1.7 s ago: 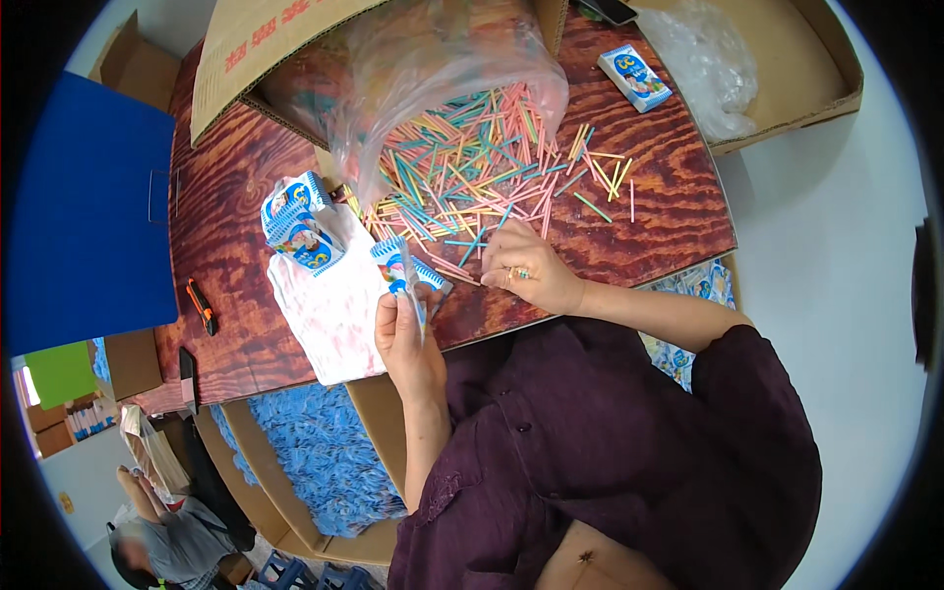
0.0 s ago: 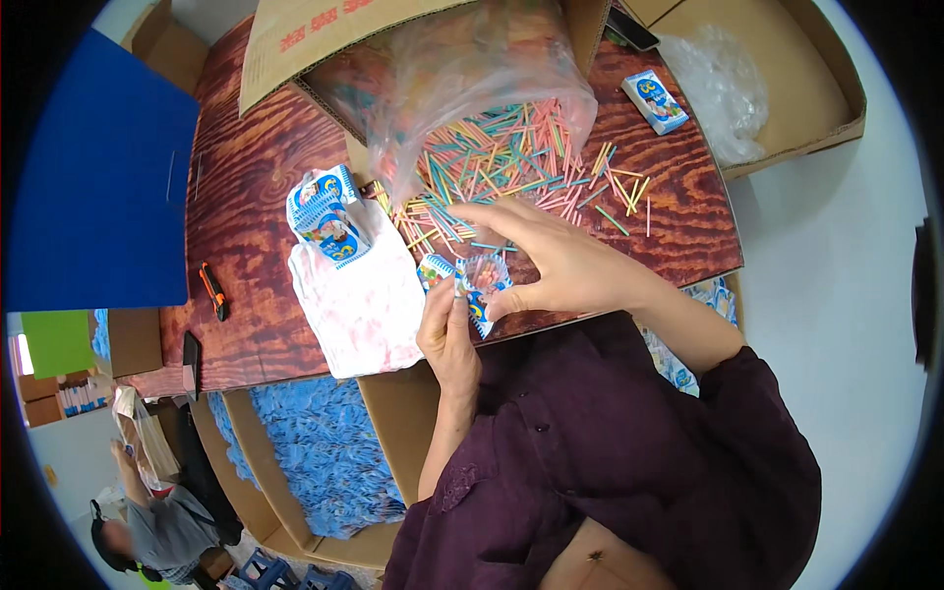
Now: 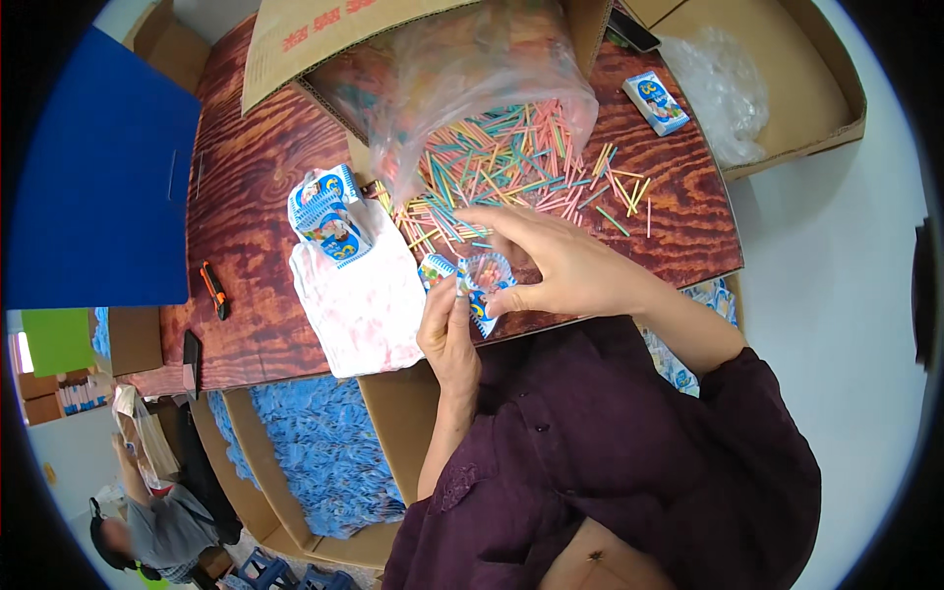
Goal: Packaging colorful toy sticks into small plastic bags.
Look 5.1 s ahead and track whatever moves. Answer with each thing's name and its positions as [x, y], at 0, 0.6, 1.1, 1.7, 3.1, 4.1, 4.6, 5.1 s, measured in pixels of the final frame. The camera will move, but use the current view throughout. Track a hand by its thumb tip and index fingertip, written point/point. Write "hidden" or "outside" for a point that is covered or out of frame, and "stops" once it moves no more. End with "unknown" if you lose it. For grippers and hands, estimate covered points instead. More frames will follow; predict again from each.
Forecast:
small blue and white printed plastic bag: [487, 289] [458, 293] [367, 284] [343, 238] [346, 259] [343, 235] stops
small blue and white printed plastic bag: [437, 273] [437, 273] [437, 273] [437, 273] [437, 273] [448, 285] [447, 285] [465, 305]
left hand: [465, 300]/[465, 283] [443, 300]/[449, 294] [343, 265]/[353, 271] [312, 236]/[319, 235] [341, 282]/[335, 277] [438, 286]/[427, 284] [433, 294]/[424, 293] [442, 298]/[422, 284]
right hand: [495, 302]/[457, 223] [479, 307]/[429, 250] [446, 301]/[417, 261] [484, 282]/[467, 267] [342, 234]/[347, 227] [453, 241]/[447, 242] [431, 275]/[445, 271] [465, 268]/[473, 265]

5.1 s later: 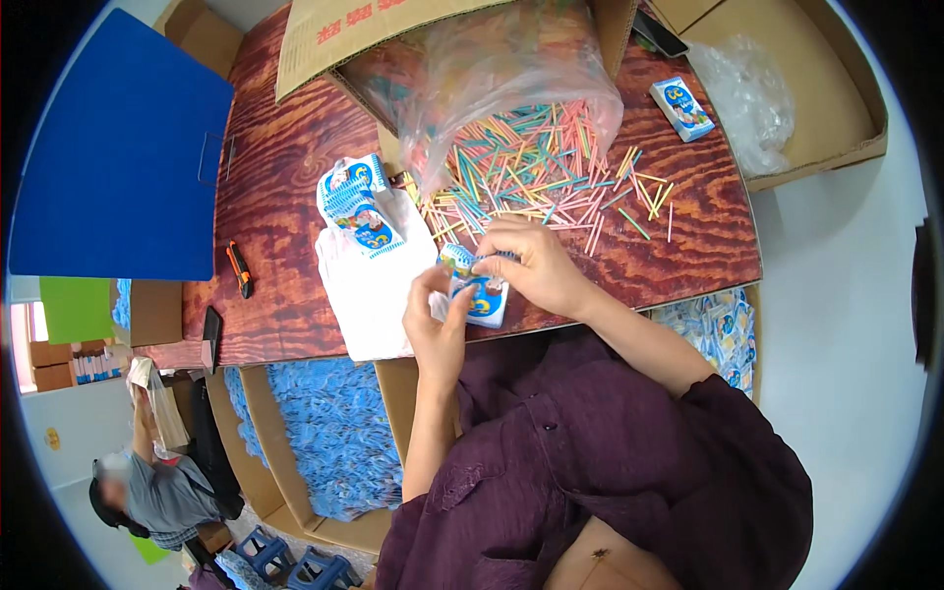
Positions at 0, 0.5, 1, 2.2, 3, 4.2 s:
small blue and white printed plastic bag: [478, 294] [469, 284] [420, 265] [424, 280] [485, 248] [542, 231]
left hand: [460, 290]/[441, 275] [451, 291]/[456, 298] [407, 271]/[417, 273] [415, 292]/[421, 289] [472, 253]/[480, 255] [510, 231]/[518, 236]
right hand: [483, 261]/[492, 259] [487, 243]/[488, 247] [506, 183]/[507, 182] [485, 134]/[486, 111] [539, 170]/[524, 172] [522, 267]/[531, 273]

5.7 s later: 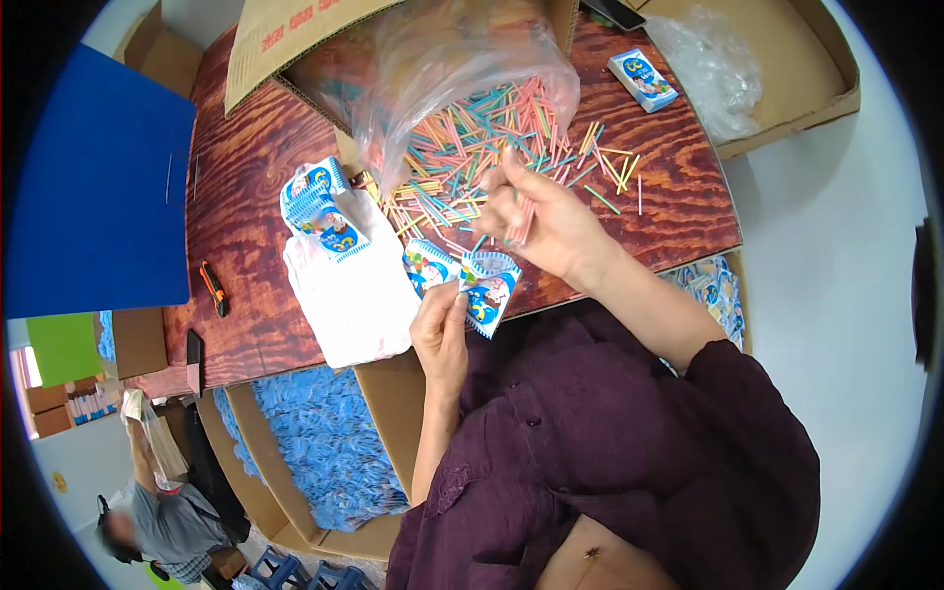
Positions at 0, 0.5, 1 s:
small blue and white printed plastic bag: [488, 288] [469, 293] [416, 283]
bunch of colorful toy sticks: [521, 221] [468, 275] hidden
left hand: [461, 296]/[465, 291] [446, 290]/[448, 273] [394, 292]/[395, 274]
right hand: [517, 151]/[488, 182] [436, 281]/[414, 264] [484, 246]/[484, 238]

